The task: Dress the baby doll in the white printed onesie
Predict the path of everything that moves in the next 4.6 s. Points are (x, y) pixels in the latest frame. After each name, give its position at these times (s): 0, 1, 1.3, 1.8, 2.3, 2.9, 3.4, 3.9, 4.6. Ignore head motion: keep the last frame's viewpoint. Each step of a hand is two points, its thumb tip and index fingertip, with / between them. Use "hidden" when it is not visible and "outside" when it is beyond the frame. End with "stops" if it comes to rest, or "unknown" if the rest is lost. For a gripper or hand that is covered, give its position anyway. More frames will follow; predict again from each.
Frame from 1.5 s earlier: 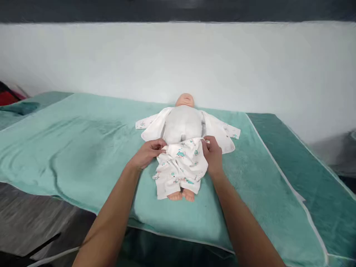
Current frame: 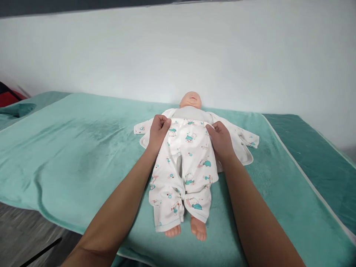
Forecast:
left hand: (171, 119)/(166, 121) (170, 142)/(168, 138) (171, 130)/(164, 128) (171, 126)/(172, 123) (172, 110)/(170, 114) (171, 128)/(178, 125) (175, 142)/(178, 135) (170, 134)/(174, 129) (171, 133)/(175, 128)
right hand: (207, 125)/(214, 133) (208, 125)/(210, 134) (207, 124)/(214, 135) (206, 120)/(207, 124) (205, 113)/(208, 119) (208, 121)/(201, 117) (205, 142)/(203, 140) unknown

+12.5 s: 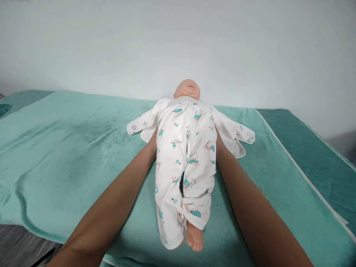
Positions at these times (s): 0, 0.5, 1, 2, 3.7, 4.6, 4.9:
white printed baby pants: hidden (186, 160) (185, 153) (181, 153) (182, 182) stops
white printed long-sleeved baby top: (189, 126) (189, 126) (189, 126) (189, 126) (189, 136) (190, 140) (189, 136)

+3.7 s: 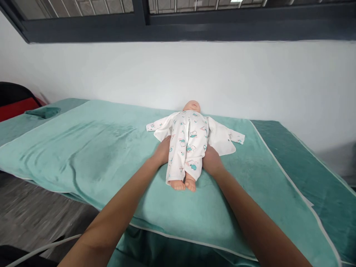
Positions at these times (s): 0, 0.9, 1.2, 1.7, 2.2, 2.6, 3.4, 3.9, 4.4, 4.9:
left hand: (180, 147)/(181, 139) (159, 147)/(164, 149) (157, 138)/(155, 134) (158, 134)/(156, 136) (153, 129)/(153, 132) (185, 118)/(181, 121) (173, 139)/(170, 150) (183, 112)/(185, 113) (186, 113)/(186, 114) (190, 111)/(191, 111)
right hand: (197, 153)/(193, 148) (215, 161)/(208, 161) (228, 145)/(234, 145) (196, 133)/(197, 137) (190, 119)/(190, 115) (192, 120)/(192, 112) (186, 123)/(180, 124) (193, 119)/(187, 120) (194, 116)/(199, 117) (196, 111)/(195, 112)

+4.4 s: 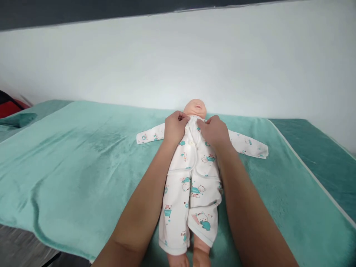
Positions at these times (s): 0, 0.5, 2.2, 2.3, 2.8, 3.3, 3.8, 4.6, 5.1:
left hand: (187, 118)/(187, 119) (193, 115)/(194, 115) unknown
right hand: (198, 121)/(205, 123) (201, 115)/(199, 117) (196, 134)/(197, 128) (197, 134)/(197, 131) (199, 139)/(199, 142) (199, 137)/(199, 140) (198, 138)/(198, 141) (201, 132)/(202, 133) (200, 131)/(198, 130)

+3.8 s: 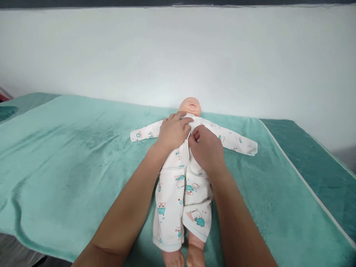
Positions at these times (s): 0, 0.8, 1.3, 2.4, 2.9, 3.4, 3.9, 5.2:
left hand: (186, 124)/(193, 121) (190, 127)/(189, 128) (193, 126)/(192, 127) (189, 133)/(191, 125) (186, 135)/(189, 126) (185, 136)/(188, 128) (188, 138)/(187, 141) (191, 143)/(184, 142)
right hand: (194, 135)/(194, 138) (198, 129)/(198, 131) (196, 128)/(195, 127) (187, 137)/(188, 128) (184, 141)/(188, 129) (184, 143)/(187, 131) (191, 149)/(196, 155) (189, 148)/(190, 144)

